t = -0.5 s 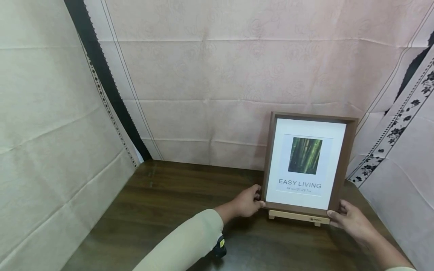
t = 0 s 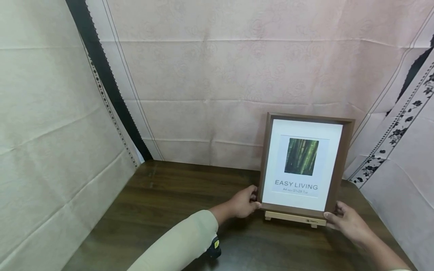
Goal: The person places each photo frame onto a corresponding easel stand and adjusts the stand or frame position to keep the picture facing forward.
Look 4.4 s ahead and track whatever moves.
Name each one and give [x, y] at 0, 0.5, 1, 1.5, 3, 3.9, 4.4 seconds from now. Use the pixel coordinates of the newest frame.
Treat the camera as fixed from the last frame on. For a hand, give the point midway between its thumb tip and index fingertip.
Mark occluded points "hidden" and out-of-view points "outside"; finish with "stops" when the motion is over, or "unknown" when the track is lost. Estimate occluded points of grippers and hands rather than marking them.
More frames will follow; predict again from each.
brown wooden photo frame: [304, 166] [298, 165] [292, 165] [285, 165] [266, 165] [253, 165] [253, 165]
light wooden easel stand: [295, 218] [290, 219] [284, 220] [277, 220] [258, 219] [247, 219] [246, 219]
left hand: [257, 197] [252, 197] [246, 198] [240, 200] [222, 201] [211, 200] [211, 201]
right hand: [324, 207] [318, 208] [311, 208] [305, 208] [285, 209] [274, 209] [273, 209]

